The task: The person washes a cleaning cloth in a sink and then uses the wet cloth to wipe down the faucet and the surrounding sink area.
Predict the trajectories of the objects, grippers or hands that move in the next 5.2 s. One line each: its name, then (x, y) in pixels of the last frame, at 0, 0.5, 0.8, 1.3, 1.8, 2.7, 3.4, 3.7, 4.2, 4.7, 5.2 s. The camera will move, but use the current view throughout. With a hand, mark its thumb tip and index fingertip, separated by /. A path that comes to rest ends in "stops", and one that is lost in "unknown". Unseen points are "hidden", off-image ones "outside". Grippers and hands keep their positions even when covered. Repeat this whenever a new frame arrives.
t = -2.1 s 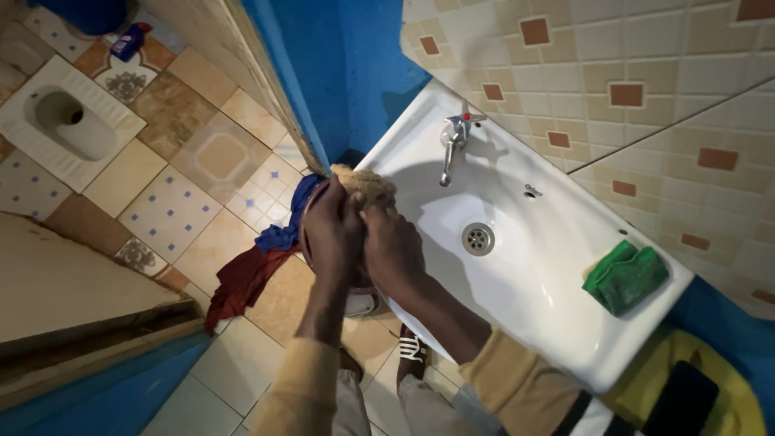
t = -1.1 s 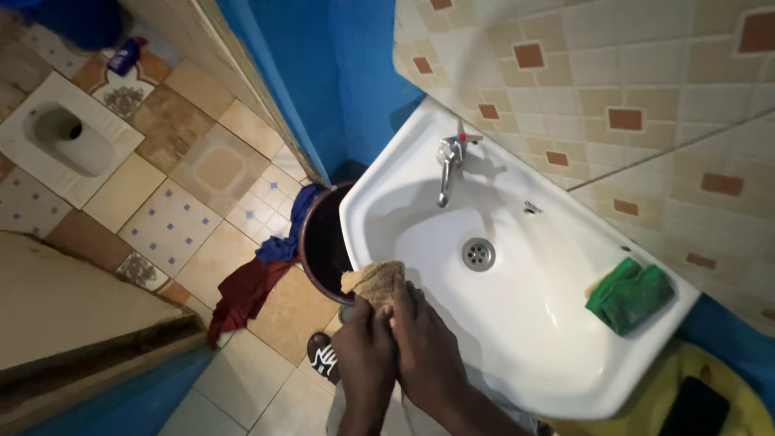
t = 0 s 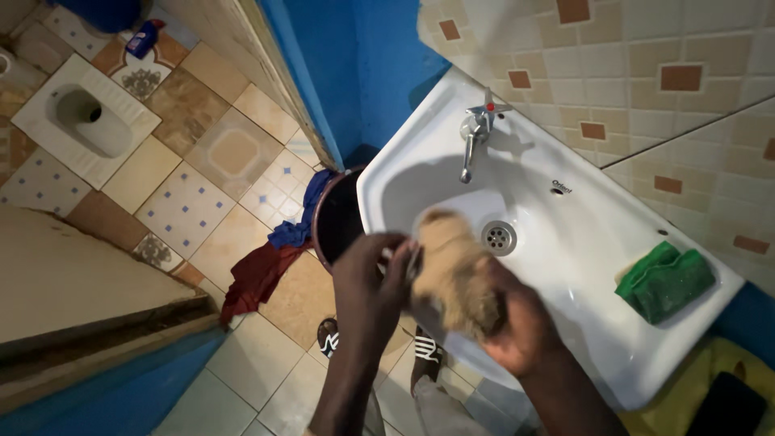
beige cleaning cloth: (454, 272) (511, 118) (522, 154) (516, 91) (513, 99) (511, 128) (494, 166) (498, 153) (477, 165) (480, 187) (489, 175)
left hand: (411, 248)/(409, 244) (466, 131)/(462, 132) (468, 130)/(465, 134) (477, 134)/(467, 139) (478, 124)/(467, 135) (474, 123)/(468, 132) (483, 123)/(469, 136) stops
right hand: (486, 268)/(466, 254) (482, 142)/(506, 119) (522, 156)/(531, 134) (471, 107)/(496, 92) (484, 137)/(511, 93) (481, 125)/(498, 129) (486, 165)/(488, 155) (494, 140)/(499, 135) (478, 146)/(463, 148) (475, 160)/(459, 162) (490, 154)/(485, 148)

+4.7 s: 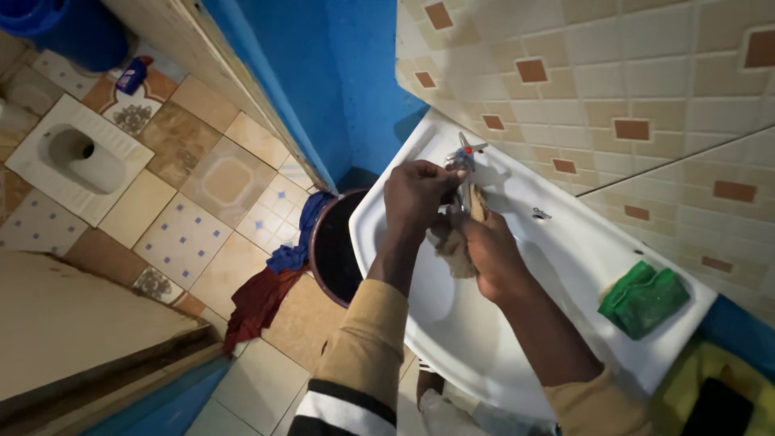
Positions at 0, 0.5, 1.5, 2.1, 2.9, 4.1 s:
beige cleaning cloth: (463, 233) (470, 222) (457, 187) (455, 192) (476, 201) (461, 194)
left hand: (462, 173)/(449, 184) (459, 175)/(448, 185) (446, 176)/(449, 180) stops
right hand: (455, 209)/(442, 210) (468, 205)/(465, 197) (456, 207)/(451, 195) (460, 213)/(458, 203) (479, 208)/(467, 194) (447, 212)/(450, 202)

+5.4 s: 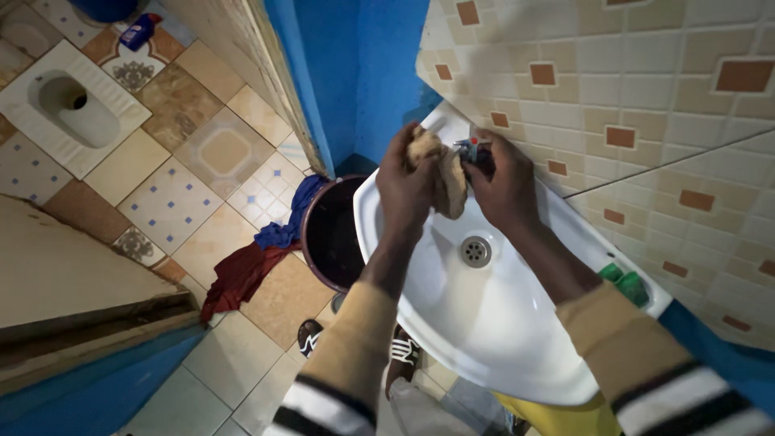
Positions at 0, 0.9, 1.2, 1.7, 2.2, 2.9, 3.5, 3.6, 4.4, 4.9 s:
beige cleaning cloth: (440, 171) (449, 180) (460, 186) (460, 180) (458, 171) (457, 180) (457, 175) (457, 178) (455, 170) (456, 164)
left hand: (434, 156)/(422, 128) (447, 171)/(451, 143) (454, 159)/(459, 143) (444, 169)/(450, 139) (455, 181)/(431, 134) (444, 164)/(448, 155) (446, 167)/(448, 170) (443, 176)/(446, 174) (443, 154)/(445, 149) (448, 158)/(447, 153)
right hand: (473, 164)/(485, 140) (468, 164)/(473, 157) (466, 165)/(473, 155) (466, 163)/(471, 149) (462, 166)/(470, 150) (462, 163)/(474, 152) (468, 164)/(473, 152) (469, 162)/(475, 151) stops

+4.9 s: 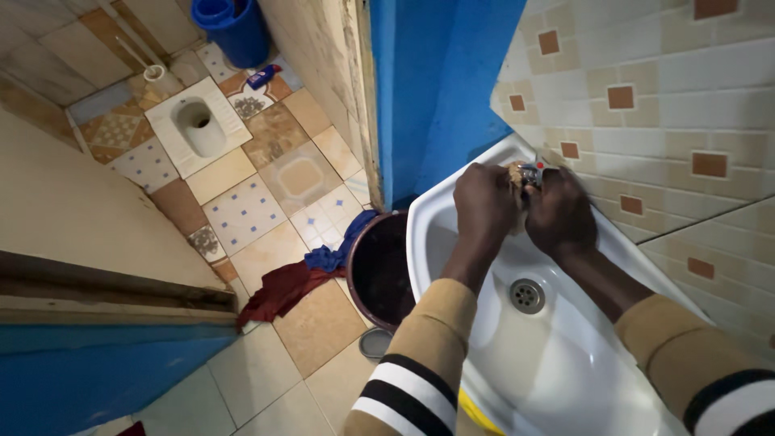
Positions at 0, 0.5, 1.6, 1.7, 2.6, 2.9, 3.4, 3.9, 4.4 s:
beige cleaning cloth: (517, 190) (513, 194) (524, 190) (527, 174) (516, 196) (533, 157) (528, 183) (523, 177) (513, 174)
left hand: (511, 183)/(510, 178) (507, 182)/(506, 173) (513, 179)/(512, 171) (515, 164)/(513, 154) (508, 198)/(507, 188) (519, 162)/(527, 147) (518, 172)/(522, 156) (519, 177)/(516, 166) (524, 174)/(517, 164)

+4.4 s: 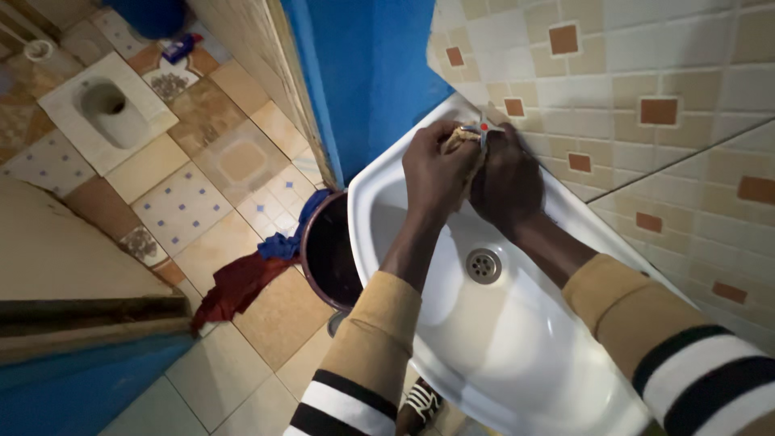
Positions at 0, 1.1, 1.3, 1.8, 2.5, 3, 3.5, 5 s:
beige cleaning cloth: (461, 144) (470, 147) (466, 140) (462, 138) (458, 144) (458, 148) (443, 170) (459, 162)
left hand: (473, 144)/(466, 133) (468, 140)/(474, 138) (467, 137)/(474, 138) (470, 136)/(467, 130) (469, 147)/(461, 135) (472, 147)/(461, 133) (445, 172)/(442, 163) (454, 182)/(440, 136)
right hand: (478, 160)/(489, 140) (473, 154)/(489, 146) (474, 154)/(489, 148) (474, 152)/(487, 147) (475, 158)/(486, 149) (475, 160)/(486, 150) (467, 157)/(476, 149) (486, 176)/(485, 149)

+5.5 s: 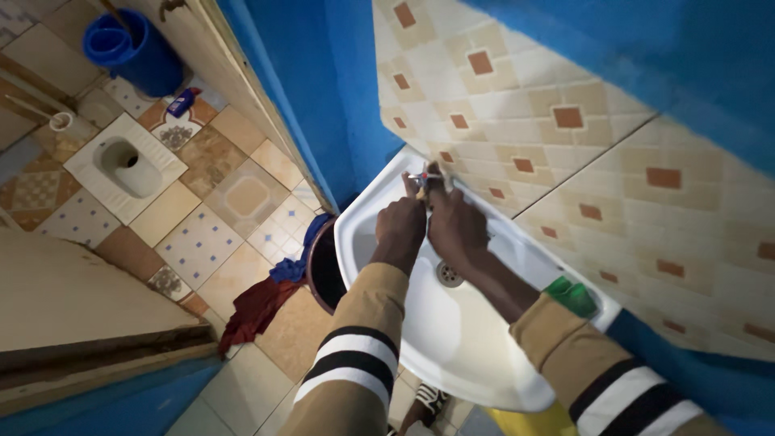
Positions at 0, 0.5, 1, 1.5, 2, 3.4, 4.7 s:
beige cleaning cloth: (421, 194) (427, 201) (425, 198) (423, 198) (422, 200) (430, 153) (428, 146)
left hand: (422, 209)/(404, 172) (418, 214)/(403, 178) (418, 206)/(402, 168) (417, 207)/(401, 170) (422, 205)/(402, 164) (433, 158)/(433, 146) (426, 145)/(426, 146)
right hand: (438, 207)/(438, 181) (443, 209)/(438, 190) (448, 215)/(440, 189) (443, 216)/(437, 191) (439, 219)/(439, 184) (434, 217)/(431, 171) (428, 194)/(428, 191)

